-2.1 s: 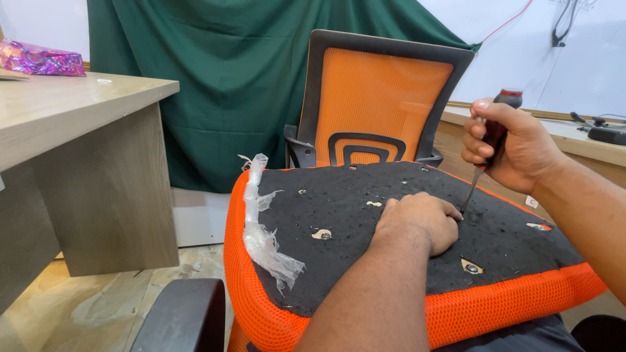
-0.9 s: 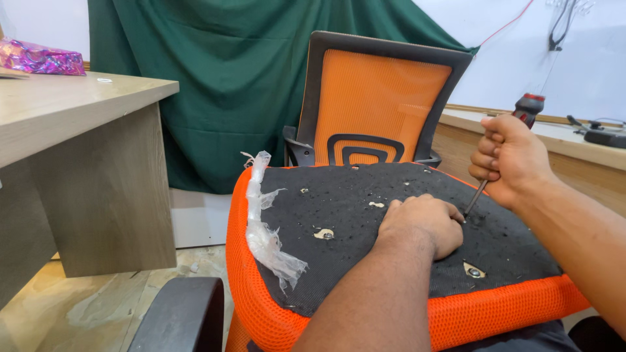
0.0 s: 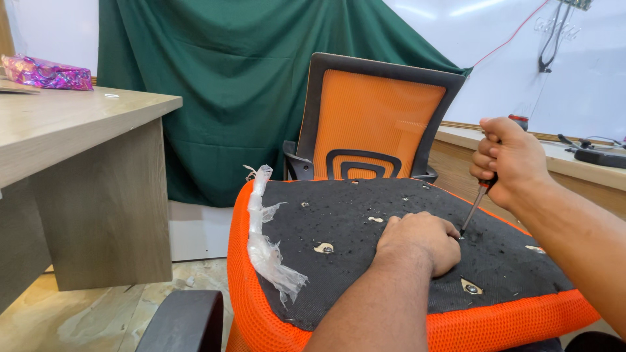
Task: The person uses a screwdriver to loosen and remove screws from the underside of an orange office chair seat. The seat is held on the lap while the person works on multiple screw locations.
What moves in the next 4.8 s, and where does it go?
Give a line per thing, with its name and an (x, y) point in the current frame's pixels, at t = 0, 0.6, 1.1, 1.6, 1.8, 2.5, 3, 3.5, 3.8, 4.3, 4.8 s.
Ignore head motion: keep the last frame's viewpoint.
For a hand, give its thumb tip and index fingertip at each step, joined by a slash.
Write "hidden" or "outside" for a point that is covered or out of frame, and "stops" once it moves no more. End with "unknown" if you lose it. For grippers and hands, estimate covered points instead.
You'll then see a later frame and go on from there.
red and black screwdriver: (490, 176) (492, 174) (489, 177) (486, 176) (493, 178) (507, 162) (504, 157) (515, 120) (513, 118) (500, 144) (486, 174)
orange chair seat with black underside: (383, 256) (384, 257) (382, 256) (384, 255) (383, 256) (356, 243) stops
left hand: (444, 248)/(458, 240) (449, 247)/(457, 234) (448, 247)/(457, 235) (448, 248)/(458, 235) (448, 250)/(458, 241) (611, 116)/(613, 135) (617, 97)/(609, 117) (612, 99)/(602, 118) (607, 93)/(595, 114) (604, 81)/(610, 106) (426, 195)/(429, 196)
right hand: (486, 123)/(500, 139) (500, 118)/(497, 138) (486, 120)/(498, 140) (476, 119)/(489, 140) (490, 125)/(502, 143) (488, 124)/(505, 142) (481, 123)/(498, 141) (478, 124)/(493, 144) (489, 117)/(491, 142) (492, 123)/(478, 135) (490, 116)/(489, 140)

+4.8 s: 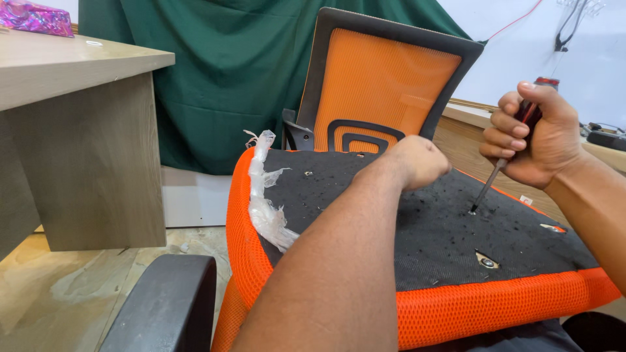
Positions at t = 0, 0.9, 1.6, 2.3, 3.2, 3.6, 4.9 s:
red and black screwdriver: (509, 149) (508, 148) (516, 148) (519, 155) (511, 152) (521, 150) (532, 161)
orange chair seat with black underside: (406, 233) (391, 230) stops
left hand: (440, 169)/(441, 171) (425, 206)/(423, 198) (425, 209)/(423, 202) (425, 209)/(423, 203) (460, 229)/(447, 213) (479, 228)/(471, 211) (478, 226)/(468, 211)
right hand: (523, 84)/(518, 111) (504, 108)/(523, 129) (526, 99)/(526, 110) (523, 97)/(536, 119) (512, 95)/(520, 127) (538, 90)/(525, 117) (540, 112)/(550, 135)

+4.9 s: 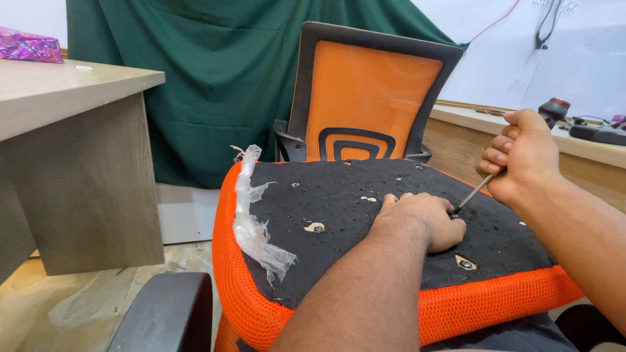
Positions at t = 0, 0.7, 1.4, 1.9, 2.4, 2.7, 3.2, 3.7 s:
red and black screwdriver: (507, 160) (512, 207) (460, 172) (501, 156) (495, 152) (497, 152) (493, 150) (491, 153)
orange chair seat with black underside: (377, 237) (378, 235) (343, 220) (369, 224) stops
left hand: (459, 227)/(451, 212) (461, 257)/(422, 218) (423, 219)/(382, 196) (475, 246)/(451, 224) (484, 247)/(467, 237) (475, 242)/(464, 232) (469, 241)/(458, 235) (468, 245)/(459, 234)
right hand: (509, 114)/(521, 136) (506, 200)/(499, 202) (461, 160)/(454, 167) (508, 93)/(508, 125) (491, 85)/(491, 120) (496, 80)/(496, 116) (488, 83)/(491, 118) (484, 81)/(498, 109)

